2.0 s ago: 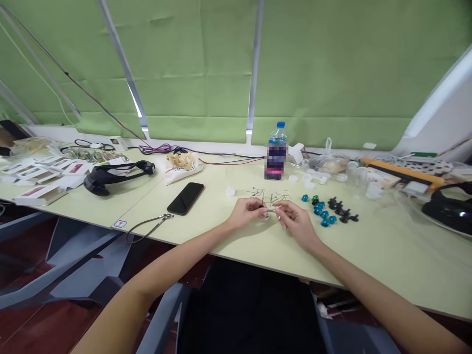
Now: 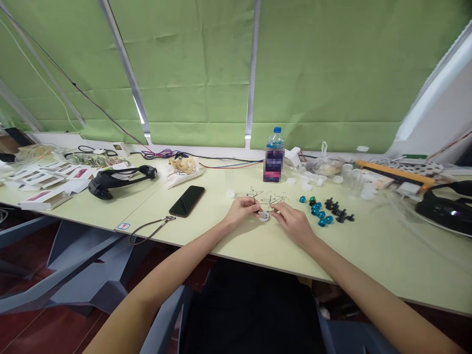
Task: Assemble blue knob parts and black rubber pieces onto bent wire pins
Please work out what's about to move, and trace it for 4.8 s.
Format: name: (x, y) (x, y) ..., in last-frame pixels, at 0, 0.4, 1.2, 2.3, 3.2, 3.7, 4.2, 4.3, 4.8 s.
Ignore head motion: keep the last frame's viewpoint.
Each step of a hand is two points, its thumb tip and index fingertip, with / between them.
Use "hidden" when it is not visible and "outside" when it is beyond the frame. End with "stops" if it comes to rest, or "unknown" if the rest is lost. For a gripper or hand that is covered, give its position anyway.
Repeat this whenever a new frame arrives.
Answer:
black rubber piece on a wire pin: (259, 208) (260, 209) (260, 209) (260, 209) (261, 209) (260, 209) (251, 200) stops
left hand: (262, 205)/(261, 208) (265, 210)/(262, 211) (265, 211)/(262, 212) (265, 210)/(262, 211) (266, 213)/(265, 213) (267, 215)/(265, 212) (252, 197)/(255, 196) stops
right hand: (273, 213)/(271, 209) (275, 211)/(273, 210) (274, 214)/(268, 211) (275, 213)/(268, 212) (277, 210)/(267, 205) (278, 210)/(269, 206) (273, 213)/(273, 207) (273, 214)/(273, 207) (322, 196)/(324, 197)

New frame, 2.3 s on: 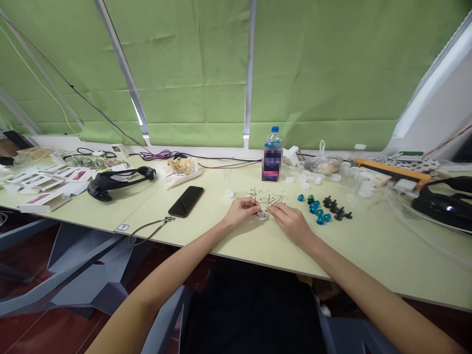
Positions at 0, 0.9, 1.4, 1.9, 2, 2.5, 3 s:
black rubber piece on a wire pin: (258, 207) (260, 208) (259, 208) (249, 199) (249, 198) (251, 197) (254, 200)
left hand: (263, 208)/(260, 210) (265, 212)/(263, 211) (265, 213)/(264, 211) (250, 196)/(254, 195) (251, 196)/(254, 195) (252, 196)/(256, 195) (254, 199)/(256, 198)
right hand: (274, 212)/(267, 211) (275, 208)/(265, 204) (276, 209)/(267, 205) (272, 212)/(272, 206) (272, 213)/(271, 206) (319, 194)/(322, 194) (322, 192)/(326, 187)

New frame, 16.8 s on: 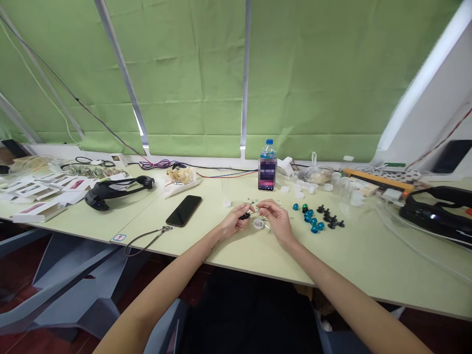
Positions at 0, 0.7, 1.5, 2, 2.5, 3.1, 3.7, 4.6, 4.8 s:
black rubber piece on a wire pin: (245, 216) (250, 214) (245, 202) (242, 201) (239, 201) (238, 204) (240, 209) stops
clear plastic tube with white cap: (226, 197) (223, 194) (238, 203) stops
left hand: (248, 206)/(253, 214) (230, 191)/(225, 185) (244, 201)/(243, 195) (239, 202)/(242, 197) (243, 203)/(245, 196) (248, 207)/(247, 199) (237, 196)/(236, 191) (241, 200)/(232, 186) (240, 199)/(238, 191)
right hand: (260, 208)/(258, 201) (263, 208)/(260, 202) (263, 206)/(261, 200) (259, 211)/(258, 205) (259, 209)/(255, 205) (259, 213)/(256, 200) (324, 192)/(321, 189) unknown

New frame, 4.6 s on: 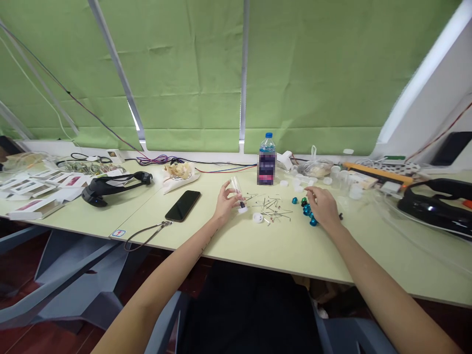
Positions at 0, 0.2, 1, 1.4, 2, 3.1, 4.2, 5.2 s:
left hand: (240, 194)/(232, 180) (240, 193)/(237, 185) stops

